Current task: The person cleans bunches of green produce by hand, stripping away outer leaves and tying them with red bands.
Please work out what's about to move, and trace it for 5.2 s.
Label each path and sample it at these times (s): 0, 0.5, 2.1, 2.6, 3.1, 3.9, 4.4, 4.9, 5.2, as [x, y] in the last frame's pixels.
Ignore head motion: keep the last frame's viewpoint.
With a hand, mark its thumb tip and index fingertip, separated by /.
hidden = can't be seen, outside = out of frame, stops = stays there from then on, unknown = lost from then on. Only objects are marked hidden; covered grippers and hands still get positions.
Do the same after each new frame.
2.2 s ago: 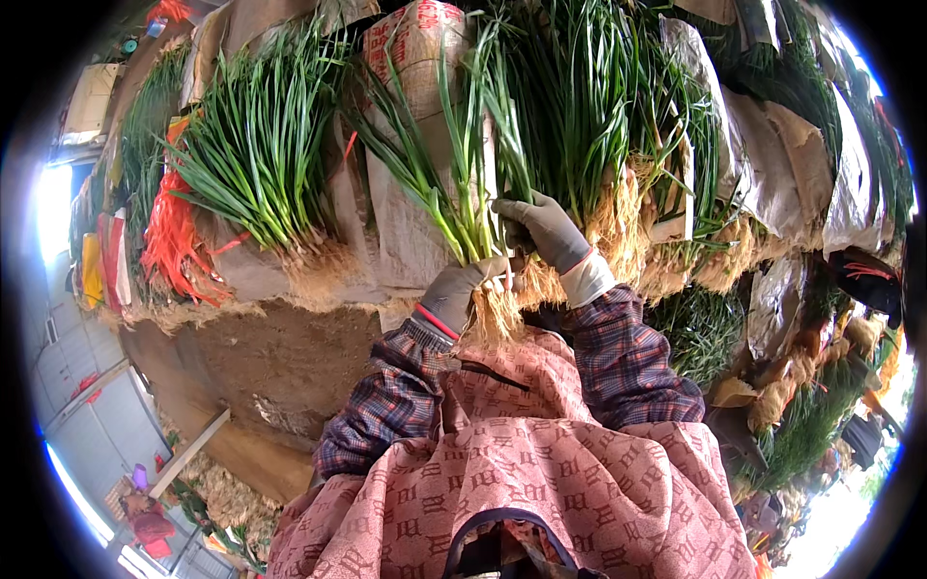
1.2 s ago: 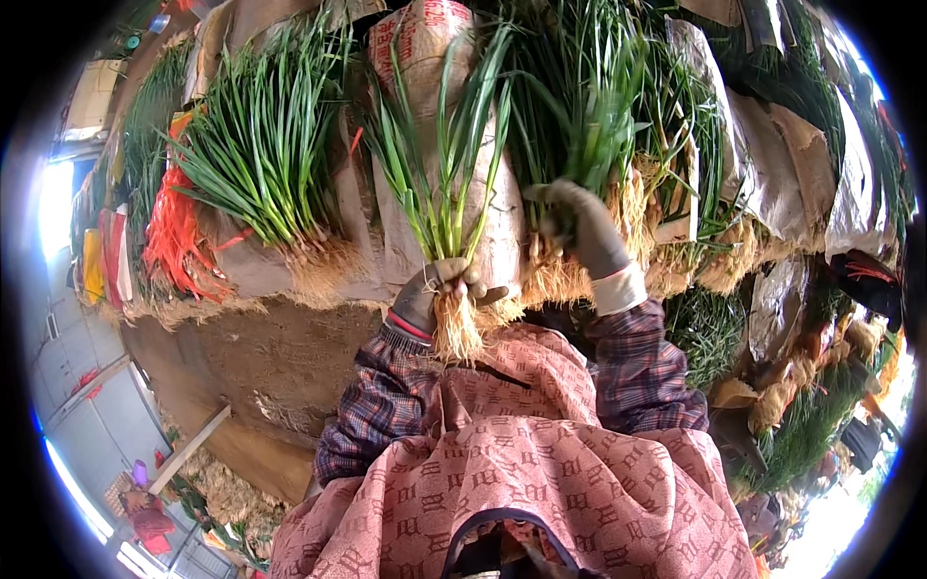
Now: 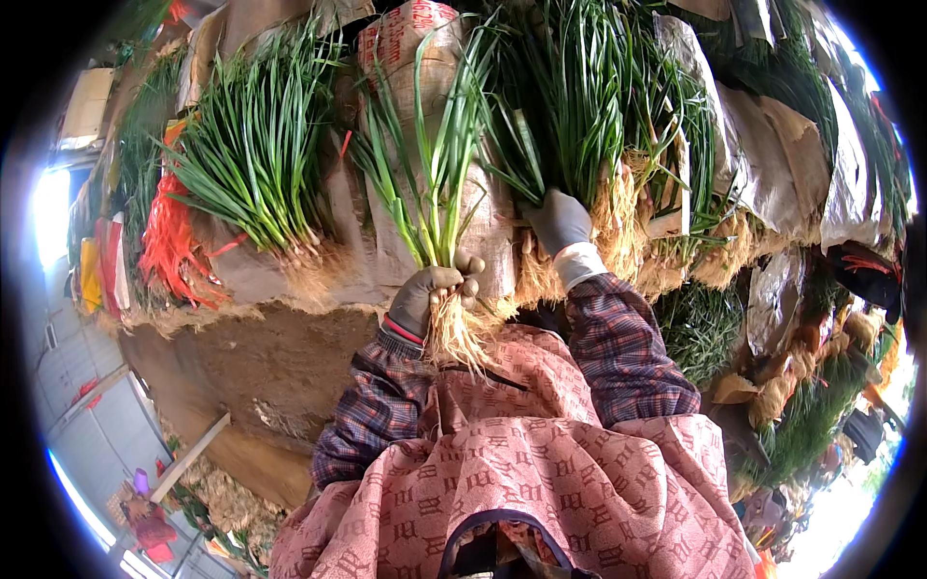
bunch of green garlic stalks: [430, 214] [456, 214] [367, 198] [425, 201] [438, 204] [428, 215] stops
handful of loose green leaves: [521, 162] [502, 156] [685, 176] [497, 152] [512, 142] [571, 147] [461, 175] [432, 212] [525, 131]
left hand: [454, 272]/[469, 256] [485, 258]/[502, 261] [402, 260]/[411, 238] [472, 258]/[474, 252] [489, 257]/[504, 259] [450, 274]/[466, 276] [438, 268]/[459, 254] [445, 270]/[461, 268] [457, 278]/[465, 278]
right hand: [528, 201]/[546, 206] [510, 206]/[503, 202] [641, 187]/[634, 200] [512, 189]/[531, 188] [501, 193]/[500, 201] [548, 192]/[537, 205] [466, 241]/[454, 232] [472, 251]/[469, 240] [494, 184]/[483, 188]

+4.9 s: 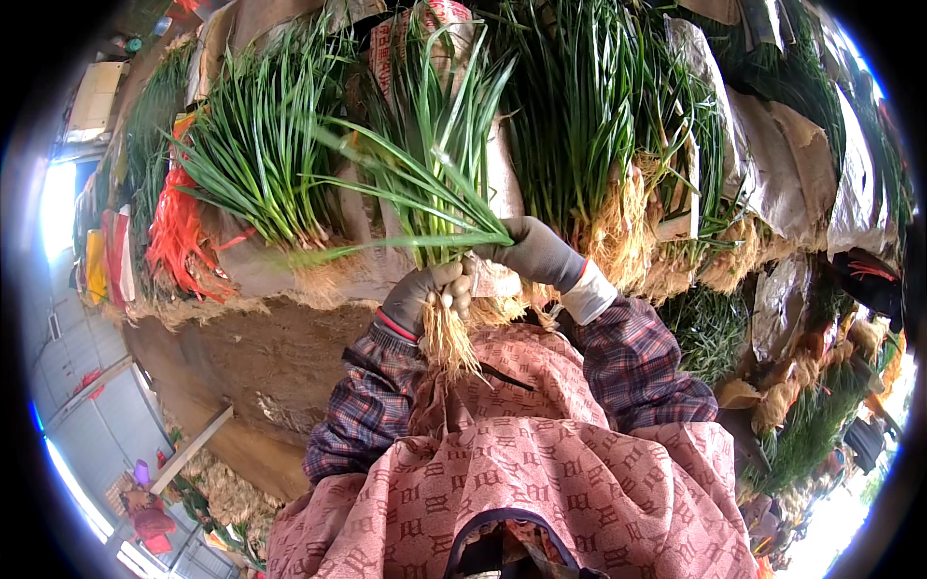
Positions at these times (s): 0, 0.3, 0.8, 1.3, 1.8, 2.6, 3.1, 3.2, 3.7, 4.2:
bunch of green garlic stalks: [437, 210] [436, 211] [382, 177] [443, 195] [435, 204] [408, 194] [430, 202] [435, 202] [459, 197] [468, 207]
handful of loose green leaves: [442, 210] [537, 130] [507, 191] [544, 204] [472, 151] [587, 152] [594, 163] [606, 177] [639, 194] [494, 148]
left hand: [454, 268]/[471, 266] [467, 276]/[474, 277] [420, 234]/[440, 227] [487, 245]/[501, 247] [478, 263]/[489, 265] [425, 280]/[450, 263] [469, 266]/[481, 256] [476, 263]/[487, 253] [496, 243]/[515, 241] [514, 262]/[519, 272]
right hand: [481, 250]/[479, 239] [506, 183]/[494, 186] [529, 228]/[553, 229] [545, 248]/[540, 241] [490, 198]/[499, 195] [560, 197]/[554, 204] [588, 206]/[570, 197] [589, 216]/[573, 213] [597, 223]/[583, 224] [522, 197]/[532, 197]

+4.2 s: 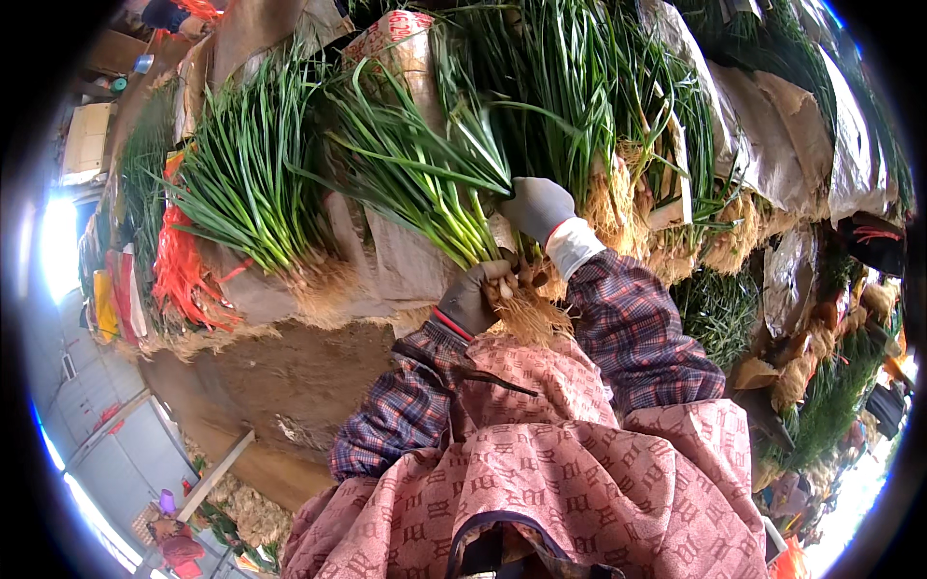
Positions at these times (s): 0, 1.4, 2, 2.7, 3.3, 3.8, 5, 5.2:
bunch of green garlic stalks: [449, 220] [307, 239] [158, 233] [339, 196] [375, 217] [379, 225] [371, 224] [362, 235]
handful of loose green leaves: [471, 156] [384, 83] [615, 51] [534, 150] [516, 154] [633, 153] [467, 130] [633, 110]
left hand: [501, 270]/[508, 278] [318, 333]/[332, 339] [337, 309]/[350, 312] [360, 290]/[372, 293] [401, 279]/[425, 260] [406, 289]/[425, 272] [398, 295]/[411, 282] [385, 298]/[404, 270]
right hand: [505, 202]/[515, 201] [343, 156]/[347, 179] [566, 92]/[548, 102] [553, 207]/[555, 203] [488, 213]/[481, 230] [601, 173]/[580, 171] [456, 195]/[456, 201] [604, 144]/[595, 162]

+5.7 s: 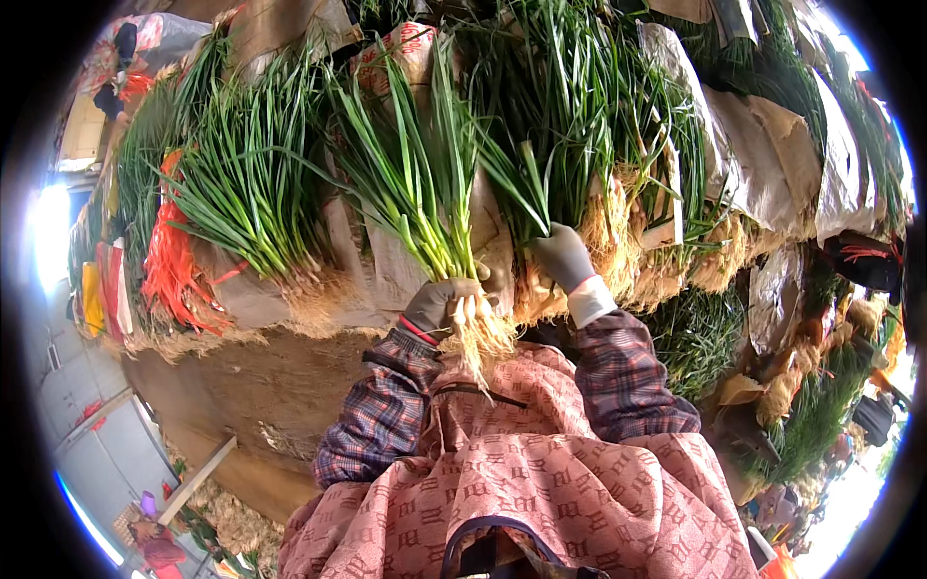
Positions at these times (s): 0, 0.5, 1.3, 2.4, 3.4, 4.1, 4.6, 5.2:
bunch of green garlic stalks: [437, 229] [431, 237] [413, 230] [410, 228] [409, 248] [410, 230] [419, 240] [406, 238]
handful of loose green leaves: [521, 185] [630, 176] [582, 157] hidden hidden hidden hidden hidden
left hand: [471, 282]/[486, 274] [454, 288]/[467, 276] [445, 287]/[454, 284] [435, 286]/[451, 276] [430, 306]/[453, 297] [438, 290]/[455, 269] [440, 289]/[456, 281] [416, 296]/[438, 289]
right hand: [532, 237]/[535, 243] [583, 210]/[570, 201] [568, 211]/[563, 220] [532, 285]/[552, 306] [482, 227]/[487, 242] [542, 234]/[554, 250] [476, 229]/[459, 254] [470, 207]/[449, 218]

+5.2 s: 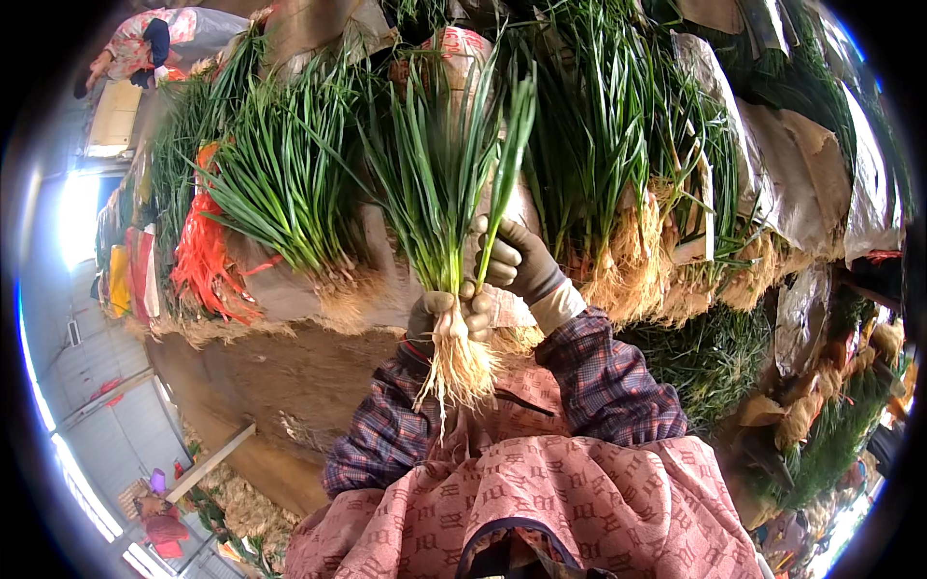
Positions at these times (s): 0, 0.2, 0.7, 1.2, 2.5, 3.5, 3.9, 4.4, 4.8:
bunch of green garlic stalks: [439, 243] [439, 243] [422, 248] [457, 231] [423, 247] [358, 100] [244, 194] [303, 214] [295, 218]
large bundle of cleaned green garlic: [290, 200] [290, 200] [290, 200] [290, 200] [290, 200] [290, 200] [290, 200] [290, 200] [282, 222]
left hand: [446, 301]/[468, 294] [448, 301]/[470, 295] [428, 318]/[445, 308] [487, 282]/[502, 271] [430, 308]/[449, 304] [440, 196]/[440, 147] [291, 237]/[305, 219] [328, 263]/[330, 256] [320, 254]/[294, 245]
right hand: [503, 215]/[481, 225] [503, 214]/[482, 226] [556, 191]/[548, 198] [562, 232]/[555, 240] [611, 214]/[606, 208] [684, 281]/[684, 252] [596, 268]/[591, 250] [327, 249]/[340, 235] [312, 239]/[321, 225]

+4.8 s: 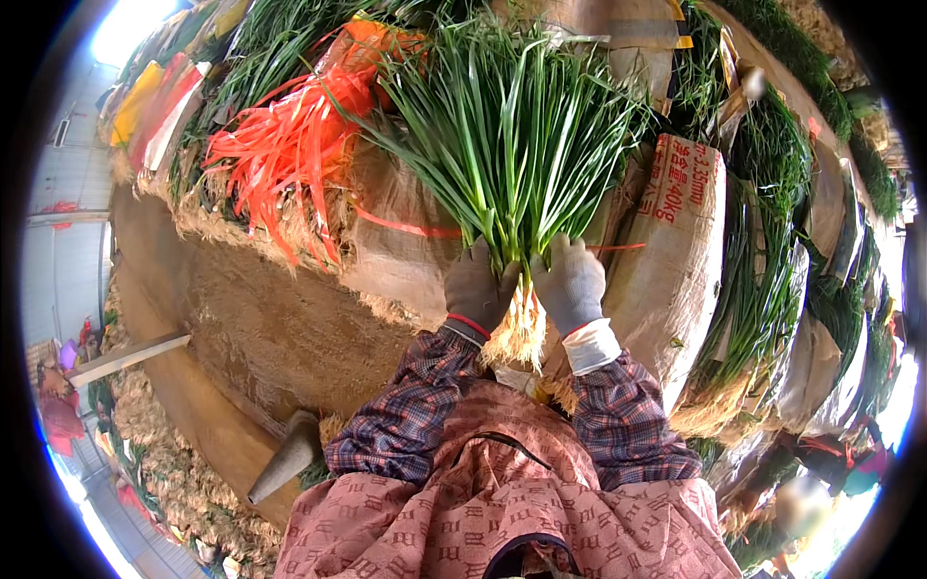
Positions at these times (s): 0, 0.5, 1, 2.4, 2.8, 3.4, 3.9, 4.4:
bunch of green garlic stalks: [514, 210] [500, 174] [503, 186] [504, 189] [524, 189] [520, 208] [644, 289] [729, 309]
large bundle of cleaned green garlic: [514, 210] [496, 174] [499, 186] [503, 189] [527, 189] [524, 210] [656, 298] [742, 320]
red plastic band: [417, 230] [417, 230] [417, 230] [460, 263] [500, 208] [512, 282] [717, 373] [707, 344]
left hand: [517, 268]/[482, 233] [528, 261]/[492, 228] [528, 259]/[498, 228] [503, 221]/[484, 227] [525, 252]/[486, 184] [524, 279]/[487, 238] [659, 356]/[630, 335] [721, 330]/[725, 307]
right hand: [535, 254]/[550, 246] [523, 227]/[526, 225] [539, 184]/[536, 199] [506, 244]/[513, 239] [522, 221]/[515, 222] [507, 251]/[501, 258] [710, 350]/[689, 353] [735, 325]/[721, 331]

